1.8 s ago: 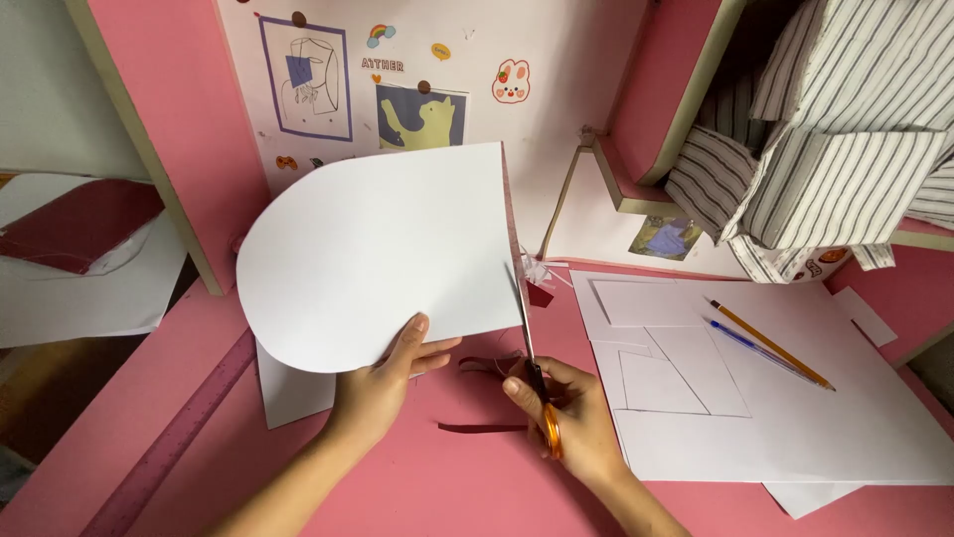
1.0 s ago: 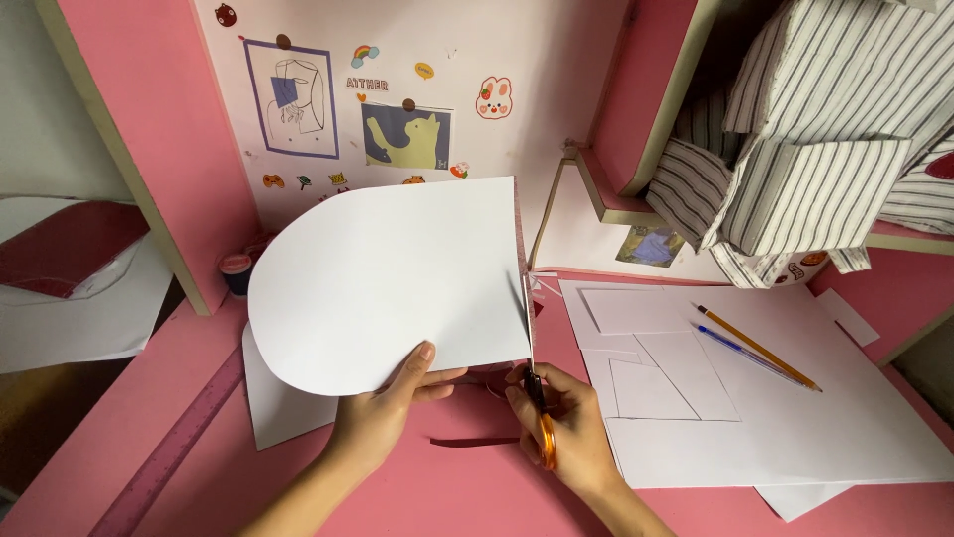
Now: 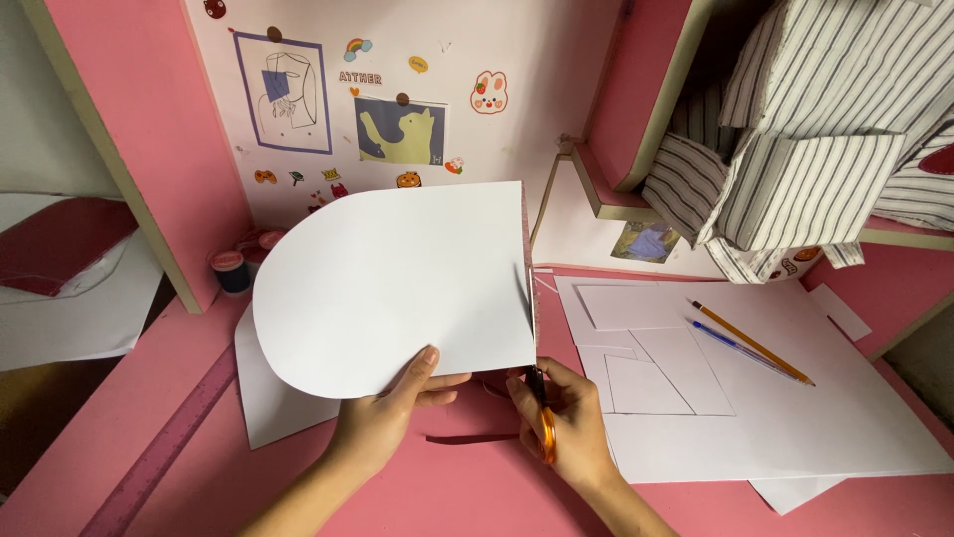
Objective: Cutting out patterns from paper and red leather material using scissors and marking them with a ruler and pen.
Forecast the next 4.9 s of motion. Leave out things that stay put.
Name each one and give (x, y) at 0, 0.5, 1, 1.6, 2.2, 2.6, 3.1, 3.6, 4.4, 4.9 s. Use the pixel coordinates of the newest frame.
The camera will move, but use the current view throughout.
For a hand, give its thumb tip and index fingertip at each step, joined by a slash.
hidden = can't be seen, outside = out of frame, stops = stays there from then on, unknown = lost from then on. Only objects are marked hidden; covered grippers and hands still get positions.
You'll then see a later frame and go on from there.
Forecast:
orange-handled scissors: (535, 377) (538, 378) (536, 376) (541, 371) (537, 371) (547, 370) (555, 365) (565, 358) (569, 350) (578, 350)
arch-shaped paper and red leather piece: (396, 288) (401, 289) (400, 288) (412, 294) (409, 293) (422, 299) (431, 306) (444, 317) (452, 323) (460, 330)
left hand: (434, 352)/(441, 375) (437, 353)/(448, 369) (435, 350)/(438, 354) (440, 359)/(450, 350) (439, 355)/(447, 347) (443, 369)/(448, 368) (452, 372)/(459, 374) (459, 381)/(454, 388) (461, 385)/(459, 379) (467, 391)/(471, 379)
right hand: (510, 380)/(512, 392) (512, 379)/(510, 386) (510, 379)/(510, 390) (514, 376)/(515, 382) (507, 377)/(514, 384) (512, 377)/(514, 382) (525, 383)/(518, 373) (534, 386)/(536, 377) (544, 372)/(532, 360) (551, 372)/(540, 354)

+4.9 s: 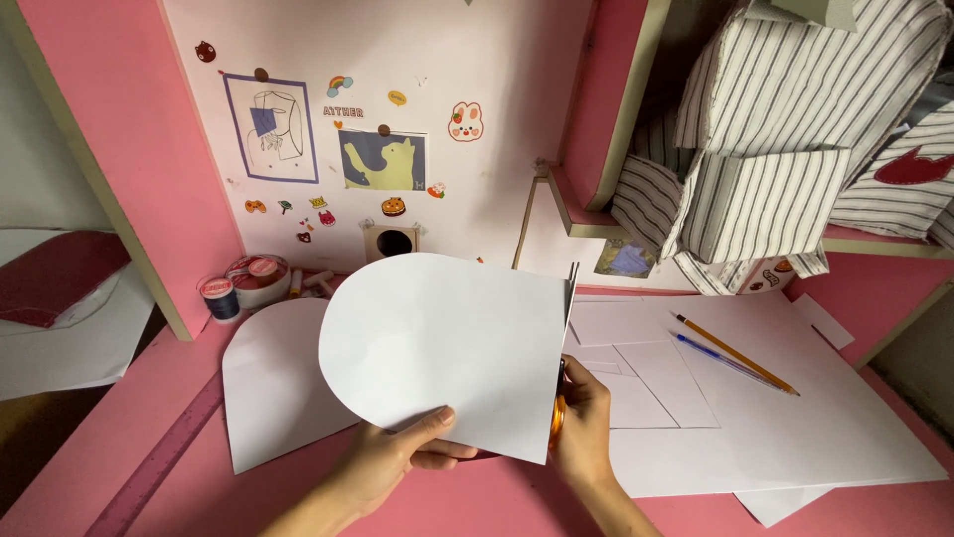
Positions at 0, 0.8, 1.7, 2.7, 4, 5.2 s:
orange-handled scissors: (562, 370) (560, 368) (588, 346) (571, 354) (517, 412) (526, 386)
arch-shaped paper and red leather piece: (446, 354) (443, 353) (320, 302) (305, 335) stops
thin red leather offcut strip: (466, 460) (466, 460) (466, 460) (517, 431) (446, 414) (466, 413)
left hand: (452, 414)/(458, 402) (453, 415)/(456, 406) (307, 297)/(297, 335) (466, 392)/(462, 403) (395, 318)/(418, 319) (392, 309)/(406, 313)
right hand: (536, 393)/(525, 376) (533, 393)/(525, 370) (582, 362)/(590, 344) (548, 358)/(565, 352) (537, 413)/(510, 452) (541, 376)/(513, 413)

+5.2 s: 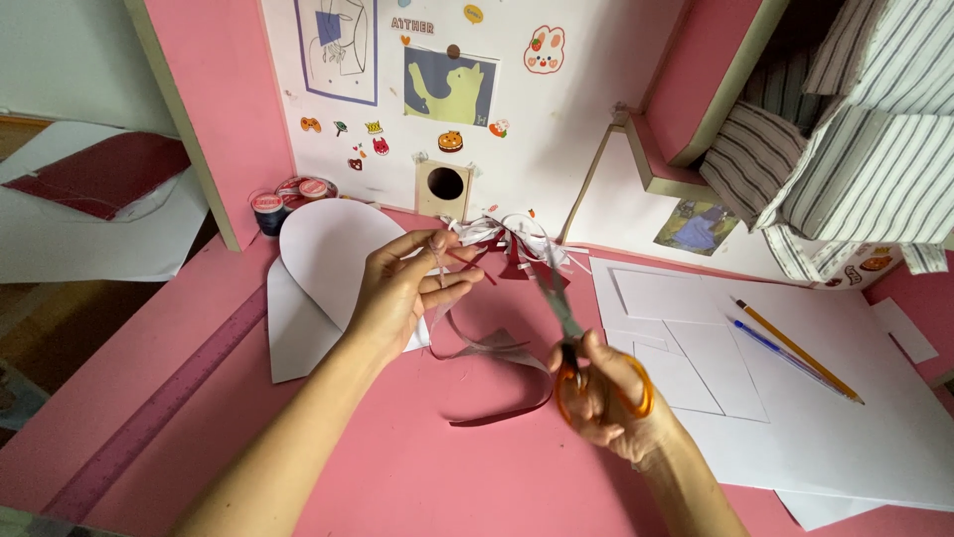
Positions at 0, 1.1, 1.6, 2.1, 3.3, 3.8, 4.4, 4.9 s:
orange-handled scissors: (572, 340) (550, 349) (606, 321) (522, 393) (612, 330) (605, 334) (595, 342) (609, 319)
thin red leather offcut strip: (510, 355) (497, 346) (525, 356) (477, 352) (511, 348) (519, 347) (528, 382) (516, 335)
left hand: (444, 237)/(457, 246) (418, 263)/(446, 270) (473, 365)/(451, 357) (474, 280)/(443, 302) (470, 266)/(463, 287) (465, 317)/(469, 334) (538, 349)/(546, 347) (522, 340)/(533, 347)
right hand: (591, 331)/(554, 365) (550, 336)/(537, 373) (604, 306)/(582, 338) (524, 357)/(520, 423) (623, 301)/(595, 333) (614, 317)/(586, 351) (617, 337)/(584, 370) (610, 303)/(588, 332)

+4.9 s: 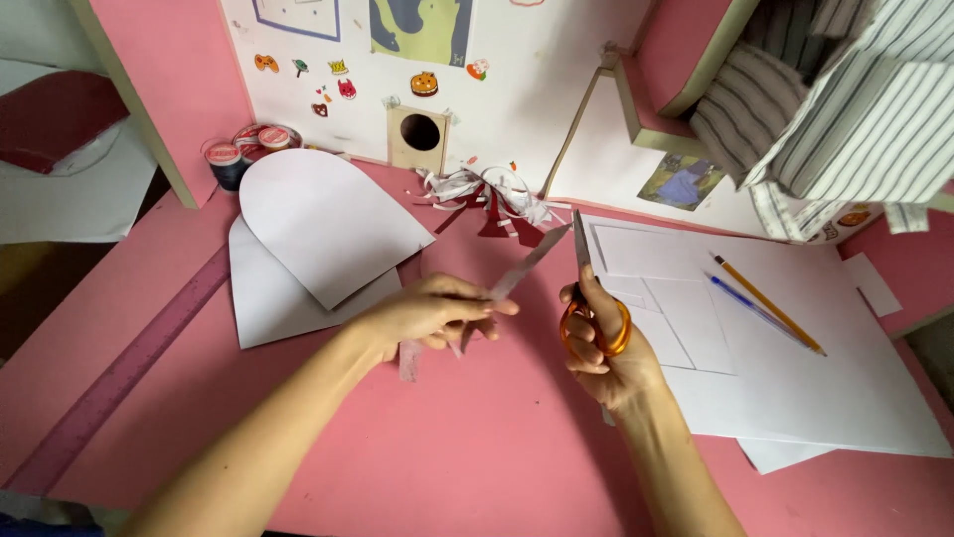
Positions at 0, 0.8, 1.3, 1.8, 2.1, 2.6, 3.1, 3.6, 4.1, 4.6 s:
orange-handled scissors: (586, 283) (524, 313) (560, 293) (527, 317) (603, 270) (620, 270) (601, 285) (616, 279) (607, 283) (596, 286)
arch-shaped paper and red leather piece: (328, 222) (328, 222) (328, 222) (328, 222) (328, 222) (328, 222) (328, 222) (328, 222) (343, 218) (407, 220)
arch-shaped paper and red leather piece: (280, 303) (280, 303) (280, 303) (280, 303) (280, 303) (280, 303) (280, 303) (280, 303) (280, 303) (416, 340)
thin red leather offcut strip: (492, 298) (451, 290) (433, 270) (460, 279) (480, 231) (541, 191) hidden hidden hidden hidden
pile of paper and red leather scraps: (489, 201) (489, 201) (489, 201) (489, 201) (489, 201) (504, 192) (513, 183) (543, 168) (560, 118) (560, 118)
left hand: (497, 306)/(508, 311) (459, 261)/(467, 275) (436, 276)/(433, 281) (479, 279)/(486, 279) (474, 229)/(471, 249) (551, 198)/(544, 181) (566, 239)/(541, 190) (492, 175)/(481, 141) (289, 196)/(244, 142) (318, 159)/(310, 139)
right hand: (587, 267)/(565, 296) (492, 331)/(532, 354) (537, 300)/(523, 328) (494, 338)/(516, 357) (576, 263)/(560, 293) (580, 264)/(580, 294) (562, 283)/(563, 309) (574, 282)/(585, 313) (569, 288)/(585, 317) (593, 308)/(596, 291)

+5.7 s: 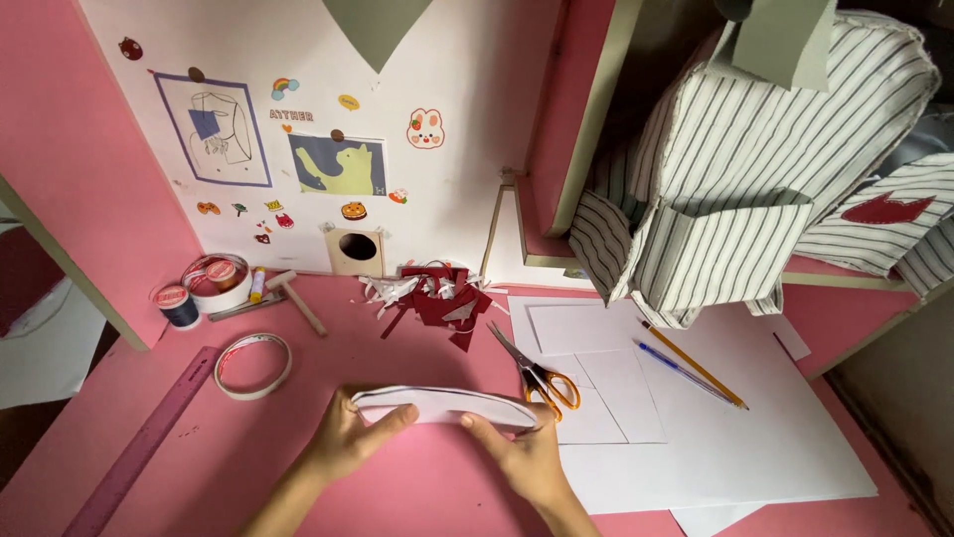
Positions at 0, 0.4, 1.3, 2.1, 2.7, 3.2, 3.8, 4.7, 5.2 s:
arch-shaped paper and red leather piece: (444, 409) (440, 402) (449, 372) (458, 366) (451, 365) hidden hidden hidden hidden
arch-shaped paper and red leather piece: (444, 392) hidden hidden hidden hidden (476, 425) (476, 446) (438, 429) (434, 472)
left hand: (415, 408)/(405, 424) (420, 396)/(431, 371) (430, 402)/(437, 432) (432, 413)/(433, 398) (432, 414)/(433, 430) (437, 423)/(455, 403) (381, 369)/(393, 330) (412, 400)/(408, 412) (359, 381)/(402, 350)
right hand: (463, 416)/(488, 442) (464, 416)/(472, 377) (463, 417)/(472, 396) (474, 416)/(474, 399) (474, 430)/(472, 417) (512, 390)/(495, 367) (516, 423)/(499, 379) (499, 408)/(492, 392) (505, 434)/(496, 402)

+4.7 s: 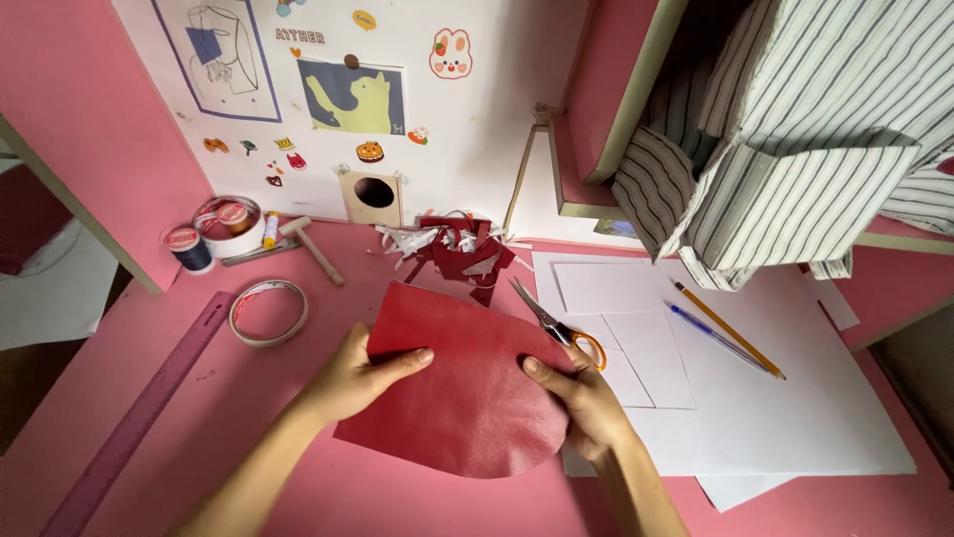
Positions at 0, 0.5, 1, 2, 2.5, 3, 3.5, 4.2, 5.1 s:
arch-shaped paper and red leather piece: (459, 383) (455, 427) (467, 436) (470, 394) (471, 384) (469, 386) (468, 387) (468, 393) (474, 426)
left hand: (433, 353)/(428, 365) (378, 331)/(423, 300) (385, 352)/(405, 323) (396, 320)/(407, 293) (397, 314)/(404, 297) (395, 312)/(404, 299) (397, 313)/(405, 300) (408, 320)/(402, 313) (450, 367)/(420, 386)
right hand: (524, 365)/(517, 349) (529, 391)/(520, 359) (534, 401)/(522, 371) (537, 367)/(531, 330) (543, 352)/(528, 325) (539, 351)/(526, 321) (534, 356)/(525, 322) (526, 363)/(525, 328) (535, 371)/(527, 345)

